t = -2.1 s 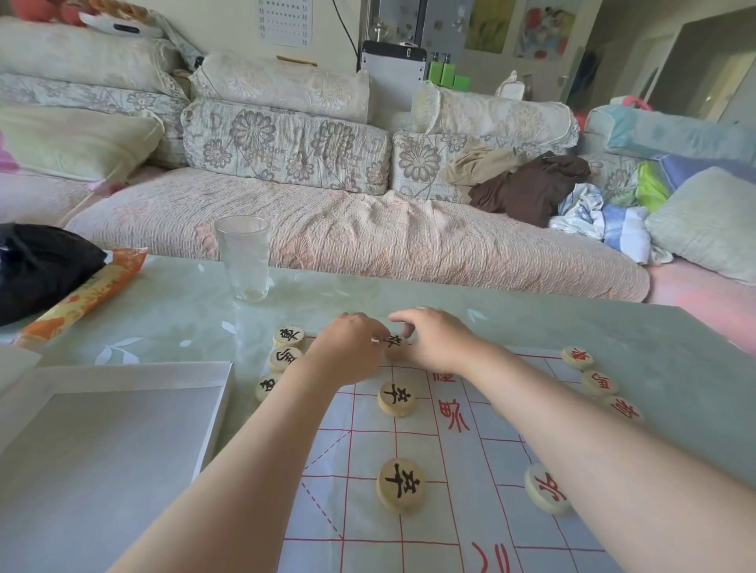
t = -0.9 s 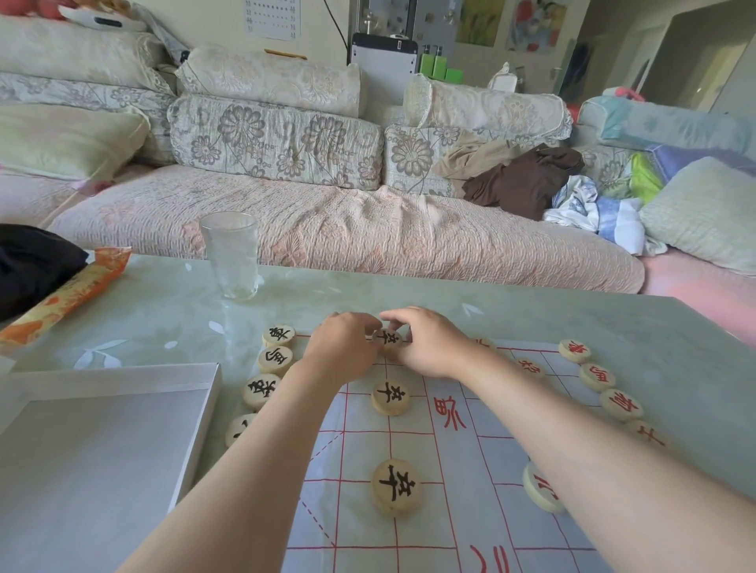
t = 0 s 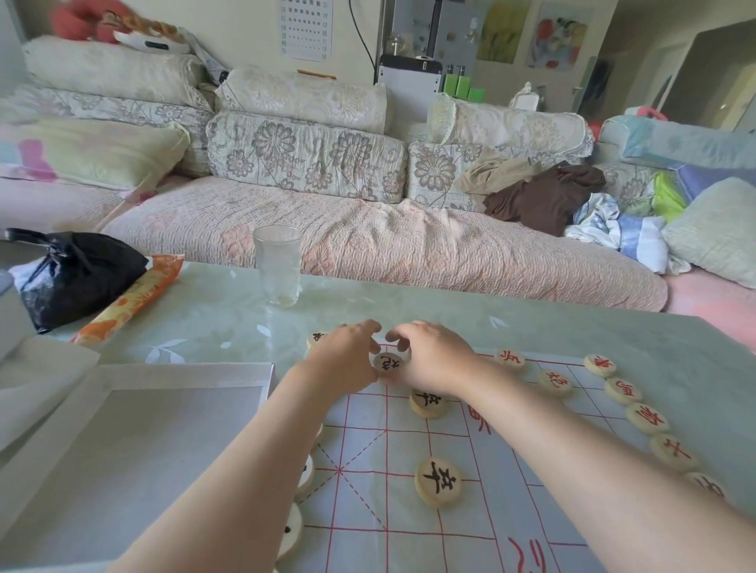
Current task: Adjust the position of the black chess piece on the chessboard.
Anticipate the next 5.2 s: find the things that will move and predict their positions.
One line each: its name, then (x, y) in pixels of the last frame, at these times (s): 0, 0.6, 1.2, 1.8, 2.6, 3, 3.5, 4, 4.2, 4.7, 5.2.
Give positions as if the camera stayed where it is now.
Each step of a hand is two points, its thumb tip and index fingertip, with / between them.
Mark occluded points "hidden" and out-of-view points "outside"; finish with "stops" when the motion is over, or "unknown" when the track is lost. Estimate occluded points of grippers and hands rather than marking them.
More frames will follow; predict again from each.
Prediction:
left hand: (374, 368)/(380, 326) (377, 368)/(379, 339) (384, 374)/(383, 345) (387, 444)/(391, 412) outside outside outside outside outside outside outside
right hand: (378, 367)/(385, 333) (380, 367)/(380, 336) (379, 370)/(381, 338) (407, 488)/(397, 452) outside outside outside outside outside outside outside

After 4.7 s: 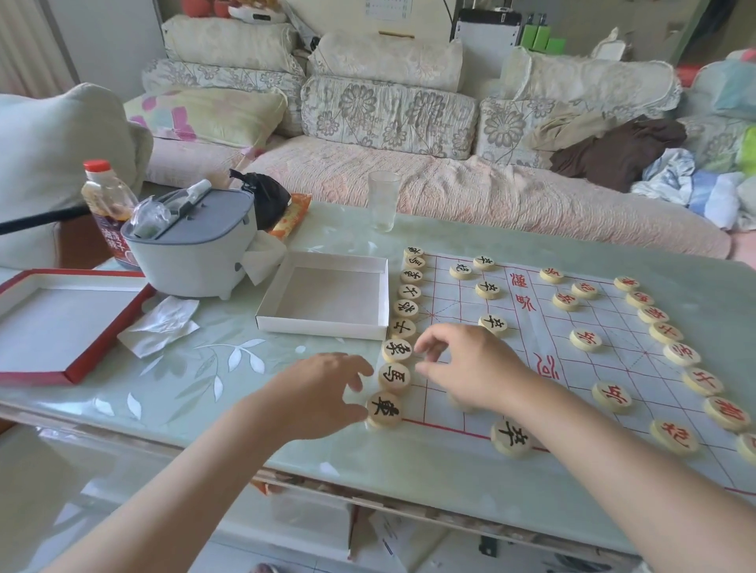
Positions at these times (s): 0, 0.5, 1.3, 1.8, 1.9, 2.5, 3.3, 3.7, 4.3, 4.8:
left hand: (370, 403)/(374, 368) (387, 373)/(388, 355) (344, 318)/(357, 305) (378, 319)/(392, 319) (381, 315)/(399, 311) (383, 314)/(402, 314) (393, 300)/(405, 302) (377, 301)/(396, 290) (397, 305)/(406, 293) (394, 301)/(408, 286)
right hand: (416, 366)/(417, 354) (396, 381)/(397, 362) (410, 351)/(404, 340) (418, 320)/(416, 314) (417, 316)/(416, 310) (414, 315)/(410, 312) (403, 306)/(407, 298) (409, 306)/(410, 298) stops

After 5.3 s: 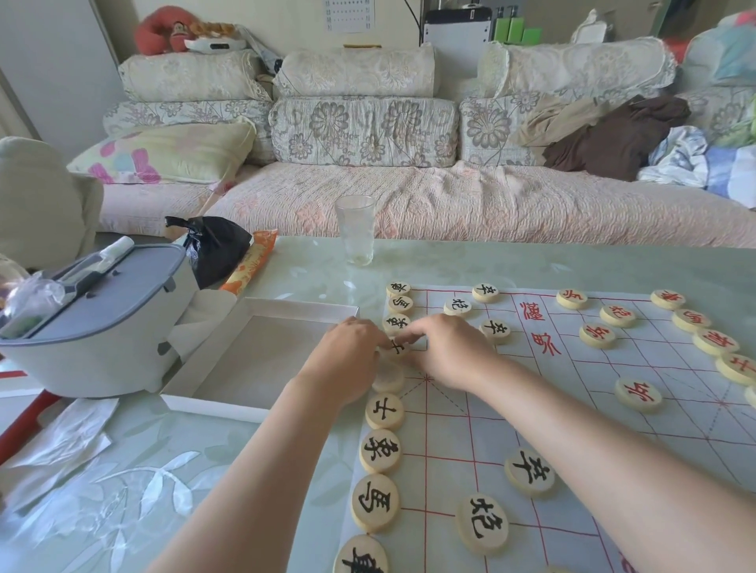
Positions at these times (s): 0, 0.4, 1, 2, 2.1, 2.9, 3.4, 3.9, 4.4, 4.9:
left hand: (372, 346)/(393, 337) (368, 342)/(395, 331) (370, 338)/(395, 322) (369, 344)/(397, 325) (366, 342)/(395, 327) (385, 346)/(391, 330) (384, 347)/(391, 329) (383, 316)/(393, 302) (379, 315)/(389, 306) (369, 317)/(385, 298)
right hand: (400, 351)/(392, 336) (391, 351)/(395, 339) (403, 346)/(400, 332) (389, 350)/(396, 335) (409, 344)/(401, 335) (408, 347)/(391, 333) (400, 350)/(391, 334) (415, 319)/(400, 304) (413, 320)/(392, 308) (403, 319)/(393, 308)

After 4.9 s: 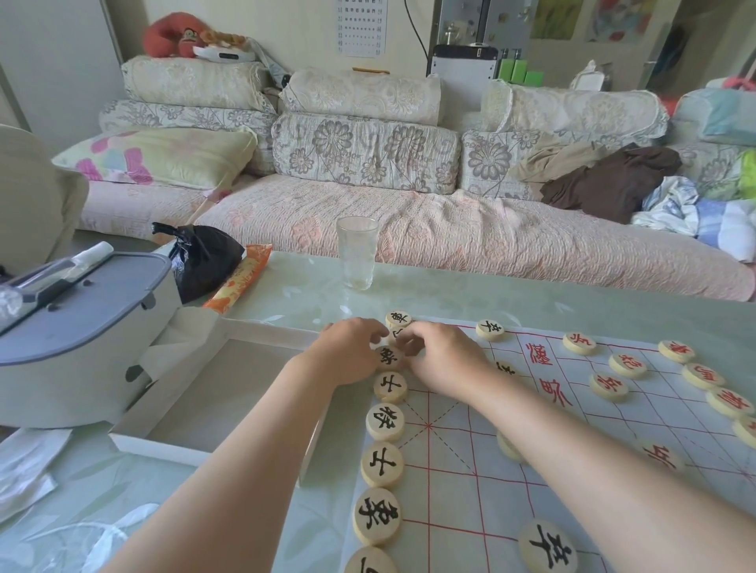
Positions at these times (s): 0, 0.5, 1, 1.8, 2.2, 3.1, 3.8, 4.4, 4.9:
left hand: (368, 350)/(386, 330) (371, 347)/(388, 328) (371, 348)/(388, 333) (375, 352)/(389, 335) (374, 329)/(392, 325) (376, 334)/(393, 319) (367, 323)/(385, 308) (371, 322)/(393, 304) (367, 322)/(397, 300)
right hand: (405, 355)/(395, 341) (399, 358)/(396, 341) (407, 364)/(398, 340) (410, 358)/(399, 341) (403, 335)/(401, 325) (403, 335)/(397, 327) (417, 315)/(378, 306) (409, 312)/(397, 296) (397, 321)/(393, 298)

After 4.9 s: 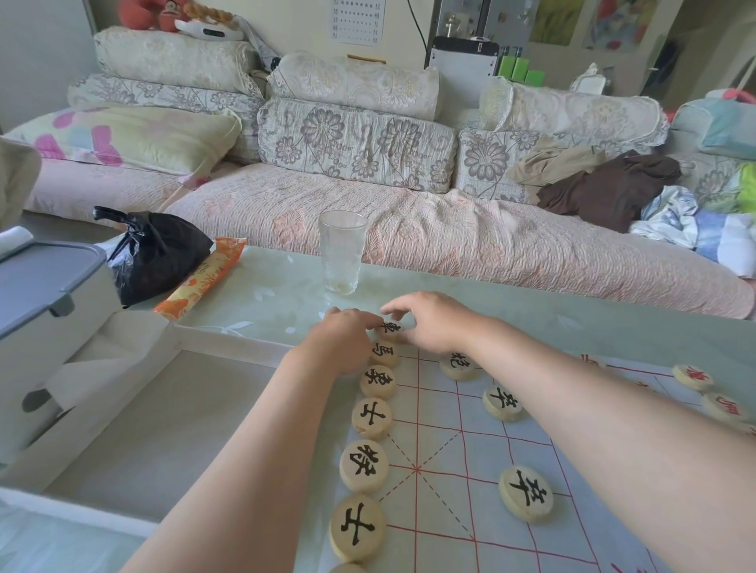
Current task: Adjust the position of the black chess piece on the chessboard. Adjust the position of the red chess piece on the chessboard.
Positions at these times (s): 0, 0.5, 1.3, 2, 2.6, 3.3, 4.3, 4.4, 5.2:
red soldier piece (兵): (623, 419) (623, 419) (623, 419) (623, 419) (623, 419) (623, 419) (638, 436) (637, 433) (639, 423)
left hand: (348, 335)/(384, 309) (378, 314)/(407, 287) (580, 355)/(585, 333) (573, 360)/(594, 356) (575, 369)/(578, 348) (590, 362)/(587, 339) (640, 440)/(635, 426) (633, 437)/(630, 412) (634, 433)/(619, 399)
right hand: (383, 334)/(380, 306) (469, 307)/(448, 287) (594, 364)/(588, 344) (636, 366)/(590, 326) (586, 361)/(579, 330) (615, 359)/(597, 322) (696, 441)/(623, 399) (664, 433)/(623, 396) (638, 429)/(620, 385)

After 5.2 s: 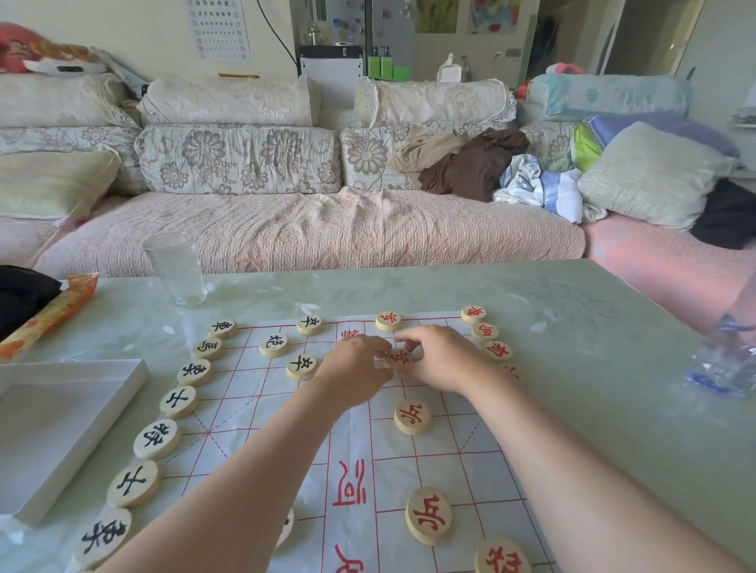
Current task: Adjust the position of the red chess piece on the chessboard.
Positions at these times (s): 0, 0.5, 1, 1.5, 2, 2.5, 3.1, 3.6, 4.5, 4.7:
left hand: (392, 366)/(390, 344) (399, 365)/(388, 351) (399, 345)/(385, 319) (410, 331)/(420, 332) (405, 331)/(422, 332) (413, 333)/(421, 325) (425, 321)/(432, 312) (459, 310)/(466, 303) (455, 313)/(470, 309) (457, 325)/(479, 326)
right hand: (392, 363)/(391, 333) (386, 367)/(390, 333) (455, 319)/(437, 299) (414, 343)/(418, 312) (413, 344)/(421, 315) (424, 336)/(422, 308) (461, 309)/(462, 290) (497, 312)/(487, 287) (501, 311)/(496, 306) (498, 330)/(491, 323)

